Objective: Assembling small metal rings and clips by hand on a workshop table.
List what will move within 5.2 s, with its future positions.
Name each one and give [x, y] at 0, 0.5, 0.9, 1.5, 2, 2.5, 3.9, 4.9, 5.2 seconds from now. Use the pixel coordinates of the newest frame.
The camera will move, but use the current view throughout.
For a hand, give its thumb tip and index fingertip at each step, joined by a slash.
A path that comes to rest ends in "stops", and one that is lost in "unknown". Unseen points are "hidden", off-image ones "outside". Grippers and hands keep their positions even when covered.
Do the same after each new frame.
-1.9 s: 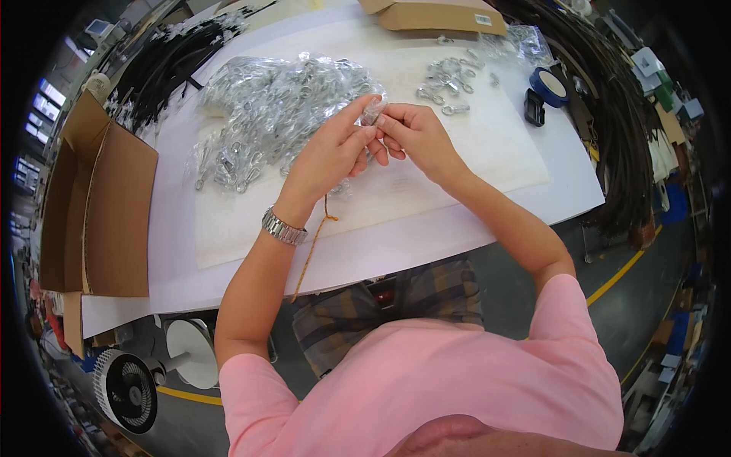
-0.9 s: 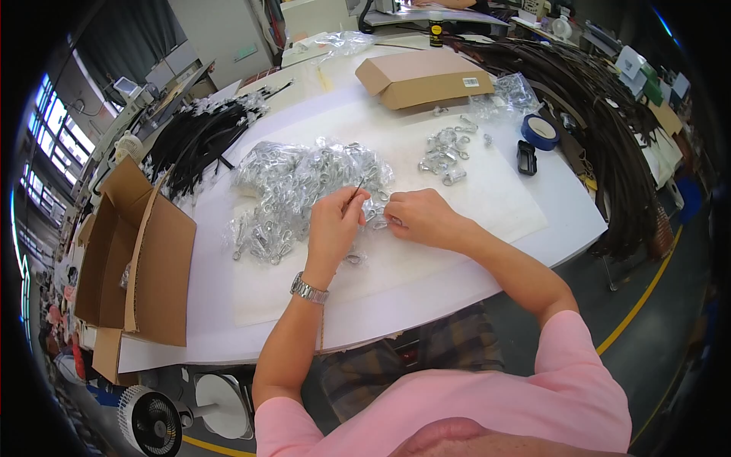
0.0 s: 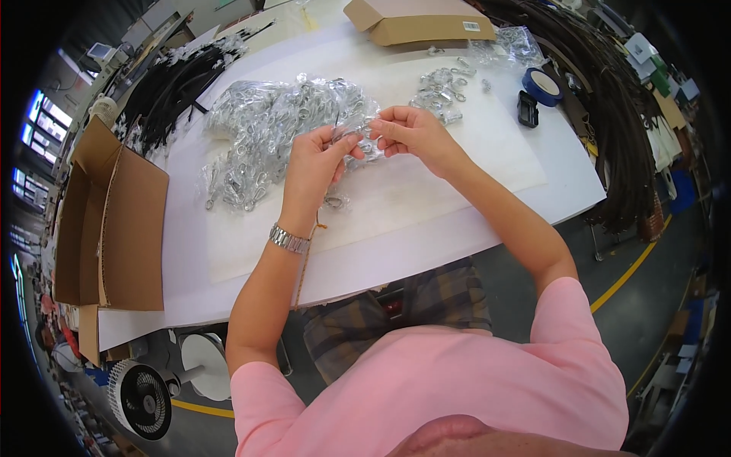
yellow-handled thread snips on a cord: [332, 138] [340, 146] [353, 152] [330, 139] [326, 139] [350, 145] [338, 141] [332, 129] [328, 131]
metal snap hook in clear wrapper: [365, 142] [372, 144] [376, 138] [356, 122] [358, 129] [370, 126] [363, 139] hidden hidden
left hand: [358, 138]/[361, 140] [360, 135]/[369, 147] [374, 143]/[385, 152] [353, 128]/[360, 133] [352, 128]/[358, 127] [369, 137]/[363, 122] [341, 127]/[355, 126] [344, 125]/[356, 127] [344, 126]/[356, 132]
right hand: [377, 121]/[373, 125] [381, 125]/[378, 129] [388, 116]/[384, 116] [394, 108]/[376, 116] [389, 111]/[374, 121] [381, 126]/[364, 130] [375, 141]/[375, 152] [396, 114]/[397, 108] [385, 152]/[389, 146]

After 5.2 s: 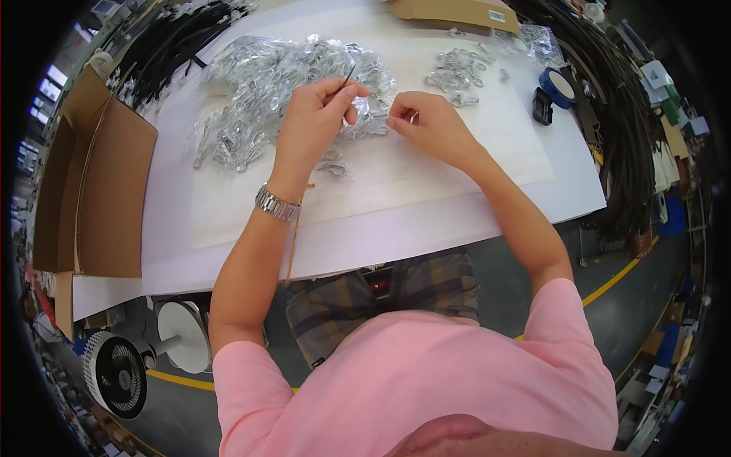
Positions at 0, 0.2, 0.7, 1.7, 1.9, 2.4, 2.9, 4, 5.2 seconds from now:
yellow-handled thread snips on a cord: [338, 91] [335, 88] [339, 96] [359, 103] [346, 93] [360, 111] [363, 114] [348, 112] [309, 91]
metal snap hook in clear wrapper: [383, 126] [399, 106] [379, 87] [395, 122] [404, 115] [391, 100] [392, 103] [385, 99] [382, 113]
left hand: [357, 88]/[368, 97] [353, 83]/[356, 91] [366, 91]/[370, 99] [381, 108]/[373, 116] [373, 97]/[369, 106] [390, 106]/[397, 108] [395, 113]/[401, 124] [378, 101]/[374, 89] [338, 77]/[348, 83]
right hand: [394, 122]/[398, 117] [409, 89]/[405, 96] [415, 73]/[406, 80] [396, 117]/[391, 131] [402, 102]/[395, 117] [399, 84]/[377, 95] [414, 73]/[387, 81] [409, 82]/[387, 91] [385, 108]/[379, 123]

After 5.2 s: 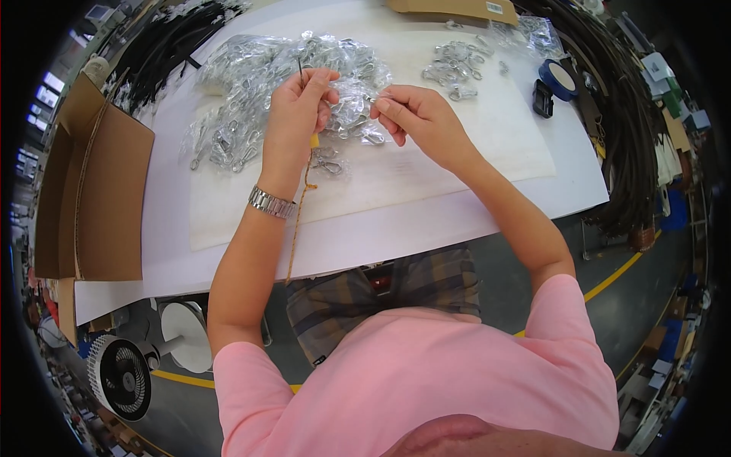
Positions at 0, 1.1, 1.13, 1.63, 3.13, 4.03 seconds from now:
yellow-handled thread snips on a cord: [304, 88] [349, 141] [347, 144] [341, 93] [337, 87] [334, 99]
metal snap hook in clear wrapper: hidden hidden hidden [377, 104] [403, 93] [364, 80]
left hand: [332, 73]/[343, 79] [374, 107]/[382, 110] [372, 106]/[381, 110] [352, 86]/[365, 85] [364, 86]/[363, 85] [366, 88]/[372, 93]
right hand: [381, 103]/[376, 119] [387, 111]/[390, 104] [392, 105]/[393, 96] [385, 105]/[390, 94] [398, 84]/[387, 99] [414, 65]/[392, 70]

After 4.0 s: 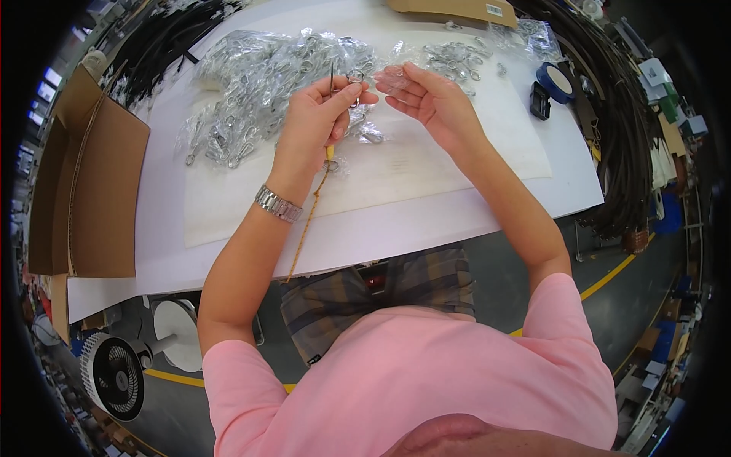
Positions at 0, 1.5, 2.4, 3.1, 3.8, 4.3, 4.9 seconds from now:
yellow-handled thread snips on a cord: [331, 96] [330, 93] [345, 94] [343, 91] [365, 108] [355, 107] [342, 84]
metal snap hook in clear wrapper: [362, 78] [369, 84] [379, 100] [367, 106] [380, 100] [380, 97] hidden
left hand: [364, 85]/[369, 91] [358, 82]/[361, 76] [366, 80]/[374, 88] [361, 95]/[366, 99] [370, 102]/[385, 98] [362, 96]/[375, 80] [355, 82]/[365, 87]
right hand: [413, 63]/[390, 68] [398, 74]/[378, 75] [388, 85]/[371, 103] [371, 112]/[375, 114] [385, 92]/[380, 112] [387, 84]/[380, 107] [389, 79]/[394, 63]

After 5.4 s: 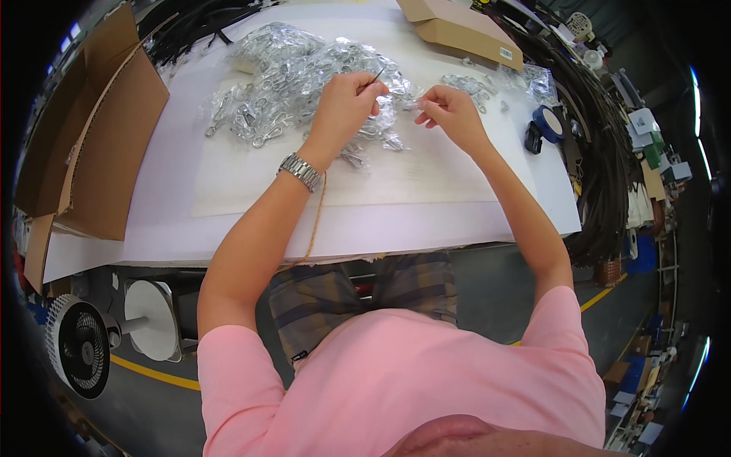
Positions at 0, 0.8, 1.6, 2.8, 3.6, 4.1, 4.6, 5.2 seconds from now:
yellow-handled thread snips on a cord: [369, 85] [365, 102] [375, 102] [369, 99] [362, 92] [371, 104] [363, 91] [373, 100]
metal snap hook in clear wrapper: [410, 105] [394, 124] [408, 125] [400, 97] [389, 96] [402, 101] [406, 102] [392, 113]
left hand: [382, 83]/[386, 93] [391, 108]/[387, 113] [390, 101]/[387, 99] [393, 97]/[390, 96] [390, 92]/[392, 92] [397, 104]/[390, 108] [395, 95]/[393, 106] [390, 99]/[383, 102]
right hand: [425, 102]/[425, 106] [409, 108]/[400, 113] [408, 113]/[397, 123] [430, 86]/[411, 90] [432, 85]/[413, 93] [423, 92]/[403, 89] [415, 97]/[400, 87] [396, 111]/[383, 119]

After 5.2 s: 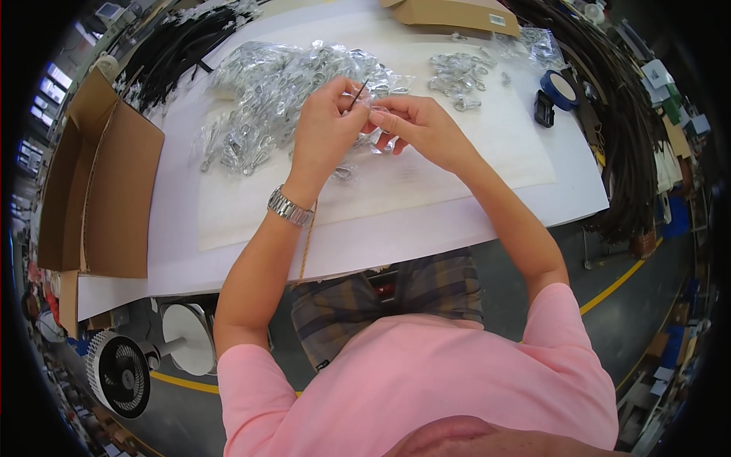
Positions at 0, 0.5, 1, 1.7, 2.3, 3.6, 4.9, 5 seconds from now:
yellow-handled thread snips on a cord: [352, 104] [302, 90] [360, 114] [354, 98] [343, 123] [364, 108] [344, 114] [342, 103]
metal snap hook in clear wrapper: hidden hidden hidden hidden [381, 98] [396, 128] [376, 101] [372, 92]
left hand: [369, 99]/[364, 103] [331, 79]/[341, 78] [376, 114]/[390, 103] [366, 100]/[373, 106] [364, 94]/[366, 100] [377, 113]/[373, 117] [382, 113]/[382, 121] [371, 99]/[372, 106]
right hand: [377, 112]/[368, 121] [382, 110]/[375, 122] [388, 107]/[384, 124] [391, 113]/[395, 100] [403, 93]/[397, 98] [384, 121]/[384, 130] [411, 83]/[391, 88] [419, 79]/[402, 83]

